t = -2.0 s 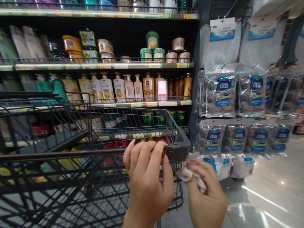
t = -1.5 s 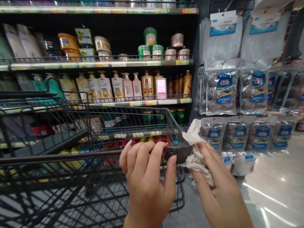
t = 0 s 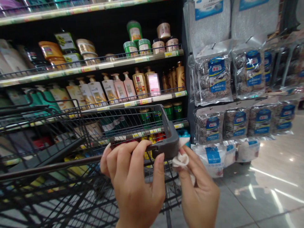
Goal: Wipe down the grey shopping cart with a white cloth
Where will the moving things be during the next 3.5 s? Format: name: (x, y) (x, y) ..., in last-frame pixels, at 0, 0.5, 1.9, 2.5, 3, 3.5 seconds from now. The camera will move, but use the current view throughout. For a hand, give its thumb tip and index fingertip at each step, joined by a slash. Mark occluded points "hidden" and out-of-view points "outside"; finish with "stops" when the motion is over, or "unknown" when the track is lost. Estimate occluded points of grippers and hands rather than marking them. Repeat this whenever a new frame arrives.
white cloth: (182, 160) (193, 156) (184, 153) (189, 149) (182, 157) (185, 156)
left hand: (156, 156)/(152, 144) (157, 157)/(152, 145) (159, 155)/(150, 145) (161, 156)/(150, 145) (159, 155)/(150, 144) (162, 158)/(151, 145)
right hand: (179, 165)/(179, 150) (198, 164)/(190, 149) (174, 158)/(169, 154) (193, 151)/(191, 148) (175, 156)/(176, 153) (183, 154)/(182, 152)

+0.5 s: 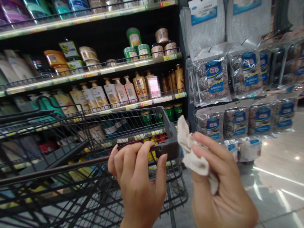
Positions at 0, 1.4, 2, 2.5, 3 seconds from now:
white cloth: (192, 154) (184, 152) (189, 149) (183, 156) (186, 155)
right hand: (198, 162)/(189, 148) (176, 157)/(170, 153) (193, 150)/(191, 148) (176, 155)/(177, 153) (184, 153)/(183, 151)

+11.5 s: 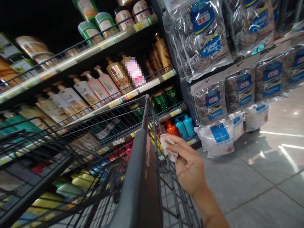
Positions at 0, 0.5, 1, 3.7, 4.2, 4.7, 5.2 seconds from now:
white cloth: (169, 147) (175, 170) outside (222, 203) (168, 204) (192, 183) (138, 203)
right hand: (173, 153)/(161, 146) (183, 177)/(166, 175) outside (229, 194)/(210, 176) (171, 218)/(153, 210) (205, 188)/(186, 182) (155, 207)/(127, 211)

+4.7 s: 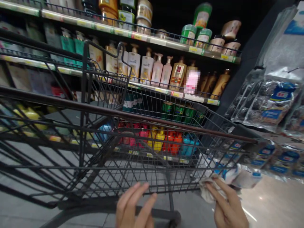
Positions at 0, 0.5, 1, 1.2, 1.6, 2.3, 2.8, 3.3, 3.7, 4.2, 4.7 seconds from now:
white cloth: (209, 189) (191, 175) (164, 172) (157, 172) (159, 189) (127, 203) (108, 204) (109, 205) (133, 205) (129, 210) (114, 217)
left hand: (136, 201)/(148, 194) (132, 198)/(141, 182) (135, 201)/(149, 179) (140, 205)/(148, 191) (91, 222)/(110, 210) (84, 214)/(93, 195) (79, 214)/(78, 199) (68, 204)/(73, 200) (69, 199)/(75, 197) unknown
right hand: (219, 198)/(205, 186) (201, 185)/(189, 175) (173, 179)/(168, 166) (158, 180)/(154, 171) (155, 199)/(152, 197) (130, 209)/(124, 206) (113, 213)/(105, 209) (113, 214)/(107, 207) (136, 213)/(133, 207) (127, 222)/(124, 215) (111, 222)/(108, 223)

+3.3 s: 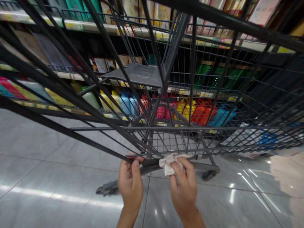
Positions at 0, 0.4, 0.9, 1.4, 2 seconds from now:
white cloth: (172, 163) (193, 164) (189, 167) (176, 172) (157, 171)
right hand: (179, 170)/(171, 164) (199, 170)/(195, 165) (190, 176)/(187, 171) (176, 175)/(173, 175) (163, 177)/(154, 175)

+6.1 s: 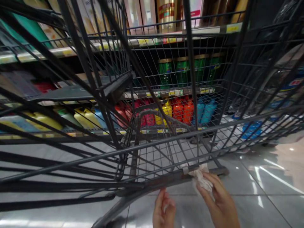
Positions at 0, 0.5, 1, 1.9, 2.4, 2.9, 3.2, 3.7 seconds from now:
white cloth: (203, 179) (182, 198) (189, 194) (200, 190) (215, 185) (225, 179) (224, 174) (221, 180)
right hand: (200, 185)/(199, 174) (188, 207)/(178, 198) (191, 203)/(184, 197) (196, 201)/(191, 189) (213, 188)/(215, 178) (225, 179)/(223, 173) (223, 182)/(224, 169) (221, 188)/(220, 175)

